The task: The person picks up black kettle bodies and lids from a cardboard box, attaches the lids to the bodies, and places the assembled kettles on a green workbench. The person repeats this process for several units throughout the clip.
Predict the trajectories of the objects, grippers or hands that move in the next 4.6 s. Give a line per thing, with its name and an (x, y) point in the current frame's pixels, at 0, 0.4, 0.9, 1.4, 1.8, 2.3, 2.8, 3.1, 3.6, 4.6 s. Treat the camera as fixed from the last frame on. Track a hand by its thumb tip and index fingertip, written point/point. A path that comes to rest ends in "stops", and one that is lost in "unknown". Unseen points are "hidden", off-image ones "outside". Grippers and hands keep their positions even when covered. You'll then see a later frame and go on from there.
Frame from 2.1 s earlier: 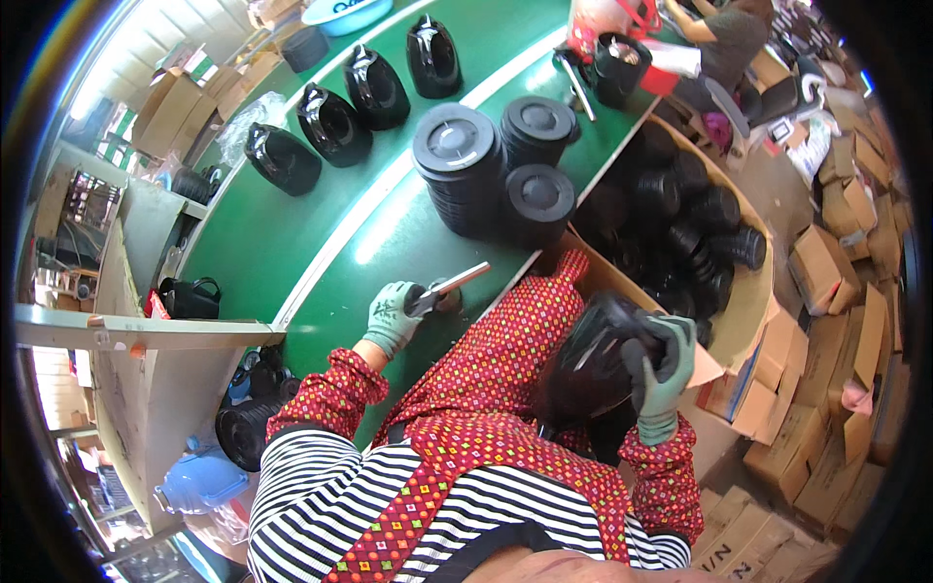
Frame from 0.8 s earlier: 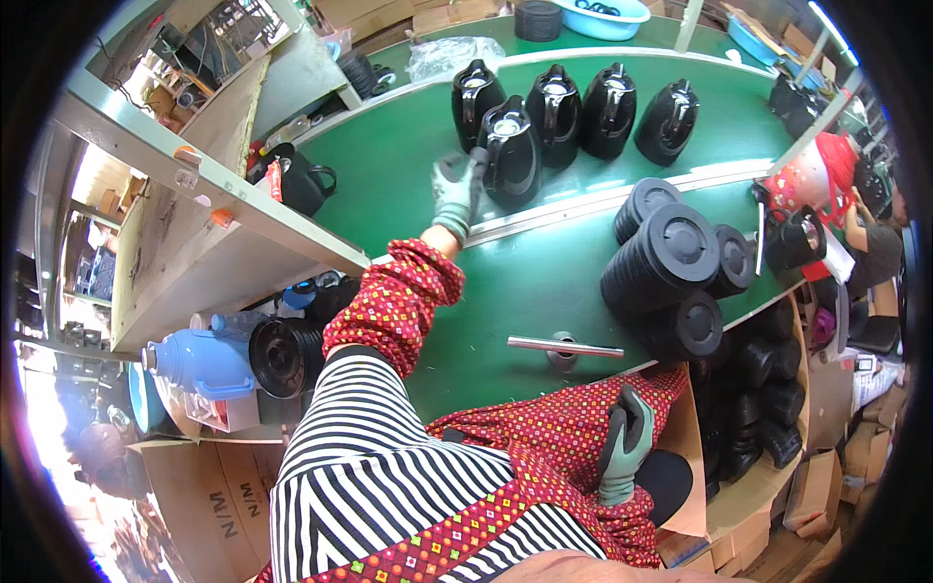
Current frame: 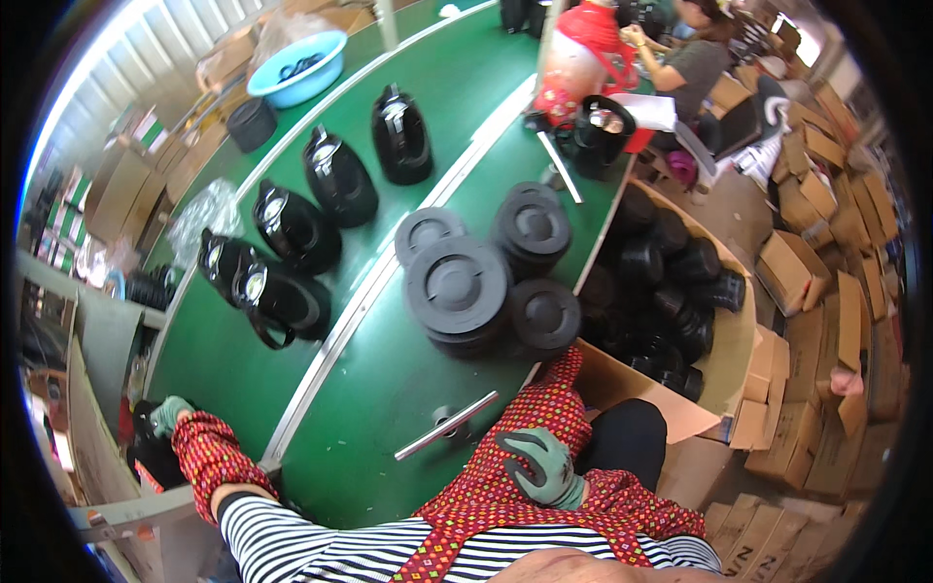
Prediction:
black kettle body: (155, 445) (208, 370) (501, 515) (588, 513) (495, 492) (454, 440) (517, 460) (563, 495) (606, 525) (623, 529)
round black lid: (545, 313) (545, 313) (545, 313) (545, 313) (545, 313) (552, 311) (635, 510) (673, 525) (682, 515) (690, 510)
left hand: (153, 406)/(144, 418) (199, 359)/(182, 357) (464, 506)/(480, 492) (520, 494)/(547, 462) (485, 470)/(503, 443) (452, 442)/(463, 412) (496, 451)/(511, 422) (514, 463)/(525, 425) (525, 485)/(518, 440) (525, 468)/(525, 425)
right hand: (508, 466)/(504, 439) (487, 452)/(494, 401) (522, 476)/(505, 412) (654, 521)/(620, 443) (543, 466)/(502, 391) (536, 334)/(555, 274) (600, 550)/(635, 450) (633, 554)/(672, 470) (672, 501)/(666, 435) (703, 475)/(650, 433)

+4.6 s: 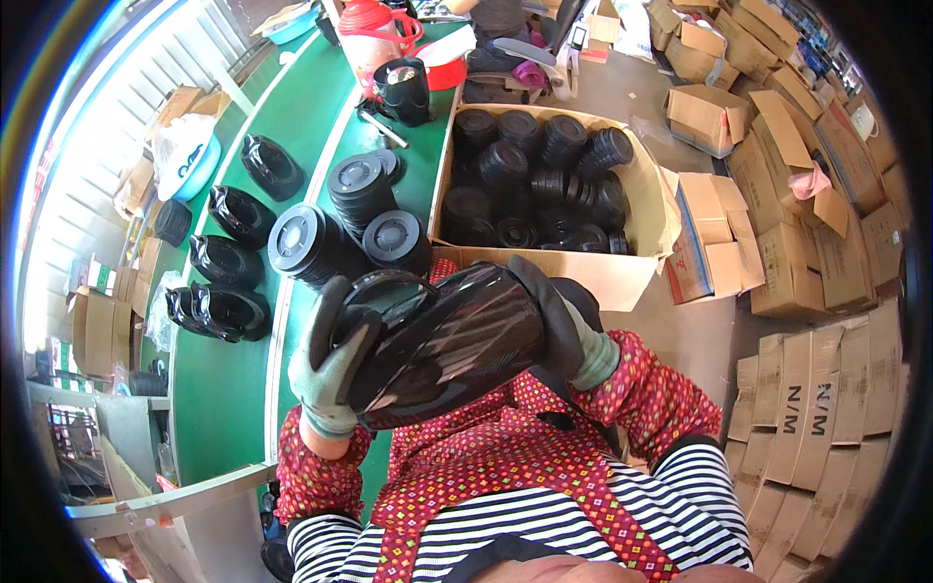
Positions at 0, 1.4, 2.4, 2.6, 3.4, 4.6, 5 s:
black kettle body: (445, 347) (432, 391) (432, 357) (454, 343) (488, 328) (515, 351) (472, 349)
metal T-handle wrench: (359, 359) (359, 359) (359, 359) (359, 359) (359, 359) (478, 254) (482, 265)
round black lid: (545, 313) (488, 398) hidden hidden hidden (520, 303) (513, 312)
left hand: (385, 345)/(358, 305) (413, 351)/(444, 323) (412, 341)/(403, 276) (413, 401)/(400, 306) (461, 390)/(426, 335) (463, 282)/(467, 236) (581, 297)/(578, 258)
right hand: (536, 270)/(475, 266) (507, 475)/(436, 416) (455, 394)/(407, 330) (486, 382)/(441, 326) (540, 308)/(526, 283) (483, 252)/(471, 238) (475, 295)/(455, 281)

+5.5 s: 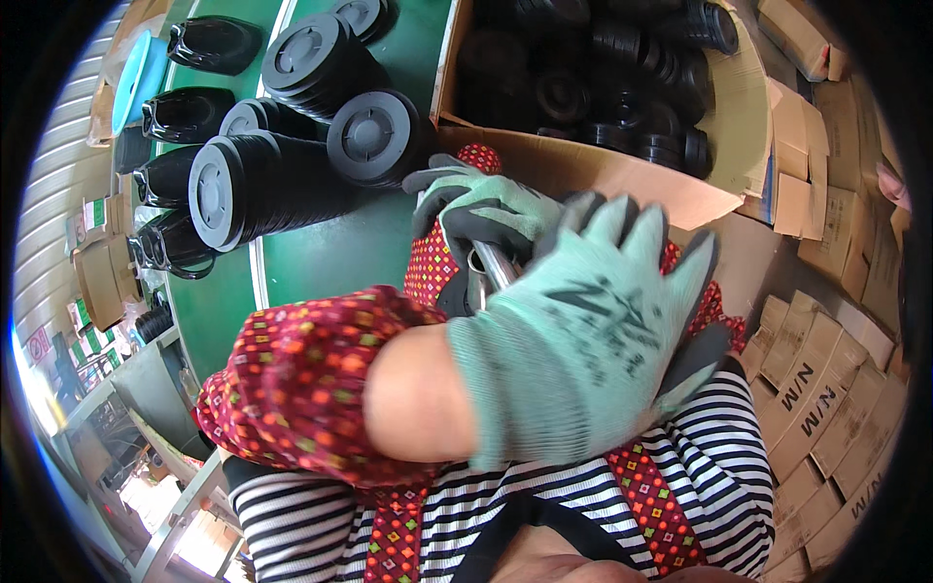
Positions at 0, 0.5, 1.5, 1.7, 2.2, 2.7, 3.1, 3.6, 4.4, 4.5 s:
black kettle body: (466, 291) (512, 343) (523, 334) (527, 307) (335, 286) (193, 267) (186, 261) stops
black kettle body: hidden hidden (212, 418) (212, 418) (212, 418) (212, 418) (212, 418) (209, 423) (179, 362) (172, 373)
metal T-handle wrench: (493, 267) (478, 266) (390, 227) (394, 236) (380, 248) (363, 263) stops
round black lid: (526, 308) (510, 326) (543, 273) (574, 256) hidden hidden hidden hidden hidden hidden
left hand: (695, 348)/(686, 240) (437, 303)/(447, 187) (367, 261)/(358, 259) (380, 268)/(366, 255) (321, 393)/(336, 360) (195, 280)/(199, 276) (195, 305)/(202, 334) (212, 390)/(215, 418) (198, 330)/(186, 344) (204, 324)/(188, 334)
right hand: (492, 253)/(486, 236) (505, 268)/(495, 213) (541, 318)/(548, 268) (571, 283)/(578, 233) (388, 230)/(368, 218) (431, 272)/(408, 242) (438, 279)/(416, 249) (450, 280)/(432, 253) (410, 285)/(376, 244) (377, 301)/(342, 241)

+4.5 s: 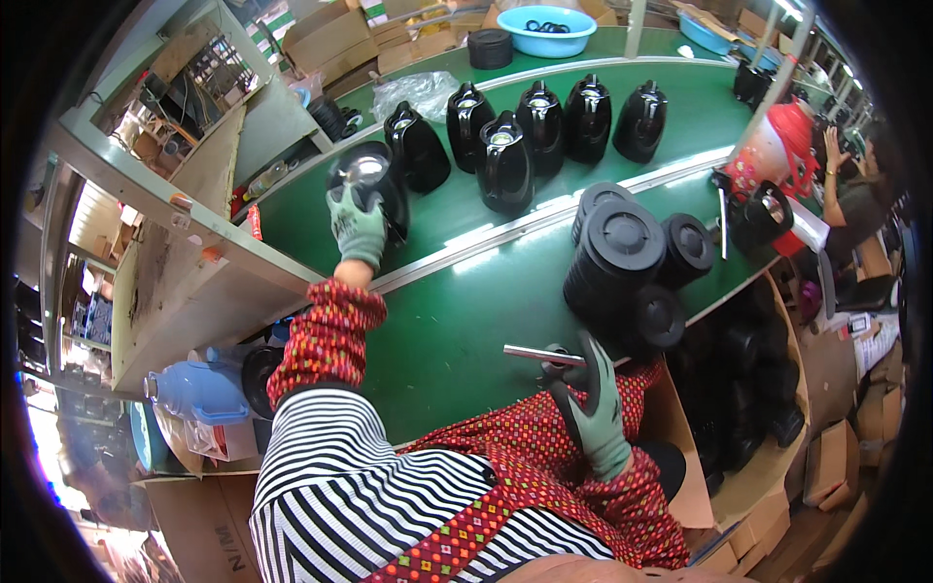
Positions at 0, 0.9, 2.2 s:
black kettle body: (370, 192) (595, 467) (556, 404)
round black lid: (659, 315) (659, 315) (644, 423)
left hand: (374, 198)/(355, 180) (522, 418)/(558, 422) (559, 385)/(592, 391)
right hand: (551, 390)/(582, 339) (651, 515)/(653, 420) (611, 460)/(676, 390)

